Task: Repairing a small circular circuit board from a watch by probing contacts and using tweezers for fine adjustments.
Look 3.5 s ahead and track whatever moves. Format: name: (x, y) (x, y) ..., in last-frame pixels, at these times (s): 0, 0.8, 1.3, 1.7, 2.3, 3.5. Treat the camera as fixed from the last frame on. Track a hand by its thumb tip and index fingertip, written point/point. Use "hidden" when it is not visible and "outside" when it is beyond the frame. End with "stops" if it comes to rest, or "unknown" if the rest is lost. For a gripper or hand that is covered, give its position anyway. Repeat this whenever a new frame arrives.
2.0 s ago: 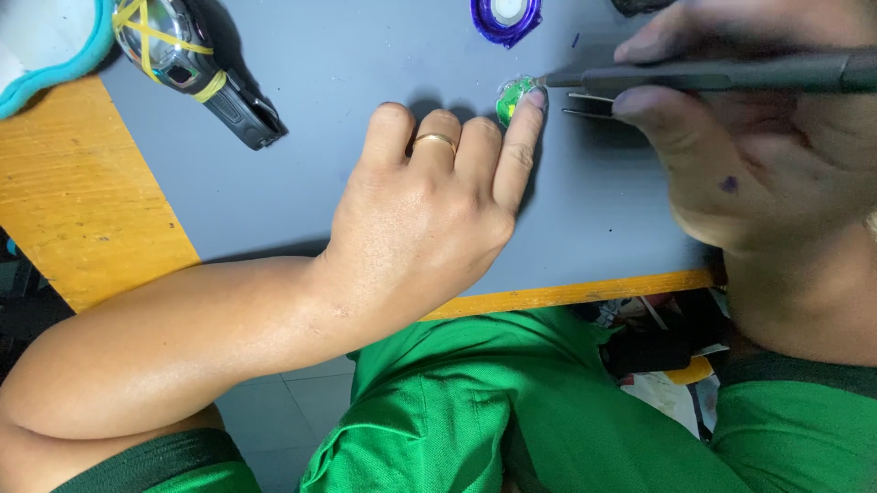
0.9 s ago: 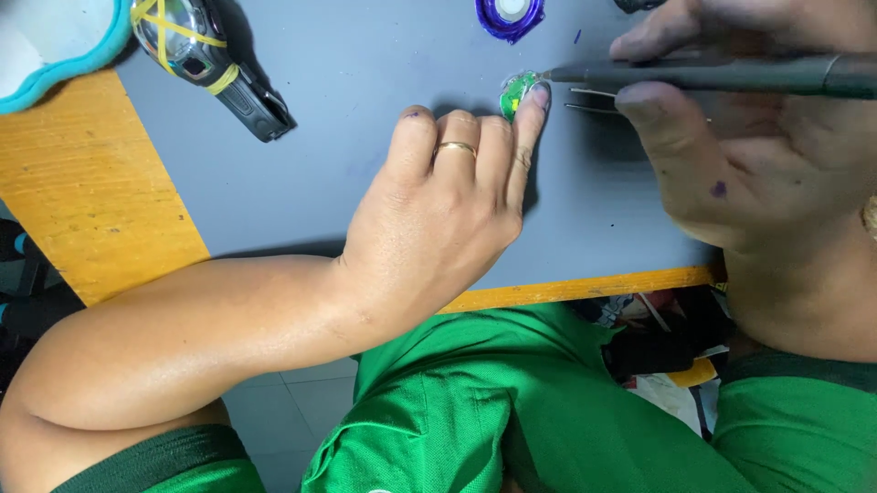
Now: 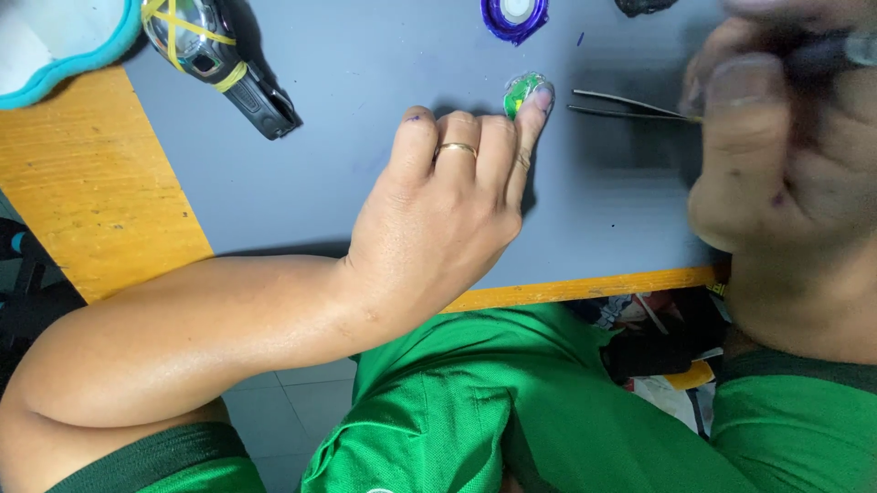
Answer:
black precision screwdriver: (819, 58) (594, 101) (610, 83) (623, 74) (670, 68) (657, 127)
small metal battery clip: hidden hidden hidden (560, 90) (576, 108) (558, 117)
left hand: (496, 149)/(547, 90) (500, 160)/(552, 94) (499, 163)/(557, 96) (535, 165)/(556, 112) (561, 119)/(560, 123) (537, 125)/(492, 151)
right hand: (734, 75)/(747, 6) (582, 101)/(557, 65) (569, 82)/(577, 80) (586, 72)/(593, 71) (606, 88)/(592, 99) (570, 132)/(585, 104)

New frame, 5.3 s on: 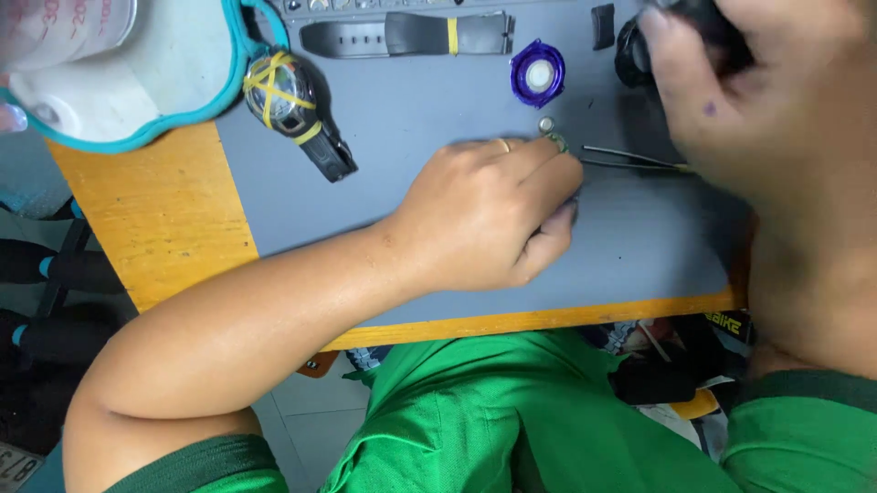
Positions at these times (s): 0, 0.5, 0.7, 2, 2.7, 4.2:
black precision screwdriver: (713, 27) (690, 154) (680, 170) (631, 19) (625, 16) outside
metal tweezers with yellow rubber band: (644, 162) (644, 162) (635, 149) outside outside outside
small metal battery clip: hidden (586, 156) (594, 170) (573, 151) (568, 146) (567, 144)
left hand: (554, 202)/(548, 195) (569, 133)/(553, 136) (575, 125)/(543, 149) (549, 132)/(527, 141) (547, 128)/(527, 131) (545, 125)/(526, 129)
right hand: (661, 1)/(706, 39) (644, 171)/(674, 113) (648, 192)/(656, 131) (654, 6)/outside (650, 7)/outside outside

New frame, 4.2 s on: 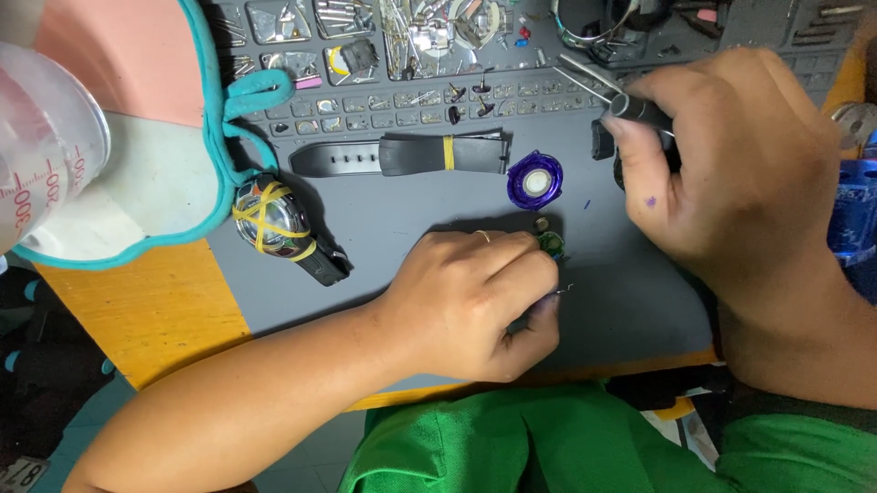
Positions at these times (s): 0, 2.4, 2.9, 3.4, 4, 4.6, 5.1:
black precision screwdriver: (647, 115) hidden hidden (705, 169) (663, 178) (690, 201) (691, 208)
metal tweezers with yellow rubber band: (600, 85) hidden hidden (664, 132) (623, 129) (657, 133) (663, 136)
small metal battery clip: (563, 289) (513, 216) stops
left hand: (542, 287)/(523, 295) (519, 334)/(507, 349) (516, 347)/(507, 368) (541, 343)/(523, 360) (581, 376)/(539, 353) (573, 377)/(539, 352) (568, 372)/(542, 350)

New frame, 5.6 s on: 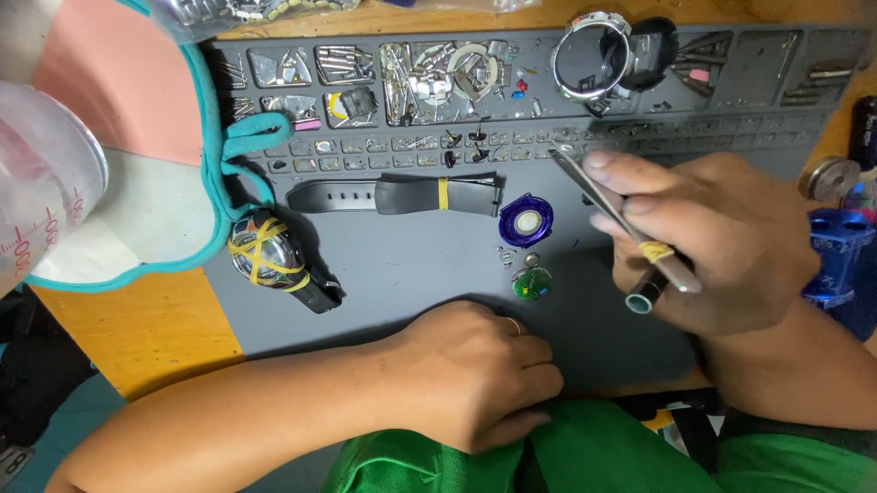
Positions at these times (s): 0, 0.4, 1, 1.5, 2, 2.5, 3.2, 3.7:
black precision screwdriver: (648, 288) (612, 281) (599, 263) (611, 245) (610, 249) (616, 244) stops
metal tweezers with yellow rubber band: (623, 219) (577, 206) (564, 202) (574, 187) (575, 190) (579, 186) stops
right hand: (629, 207)/(630, 212) (575, 216)/(590, 203) (575, 185)/(573, 186) (569, 185)/(580, 167) (568, 184)/(581, 172) (588, 174)/(581, 169) (588, 162)/(578, 163) (583, 165)/(577, 164)

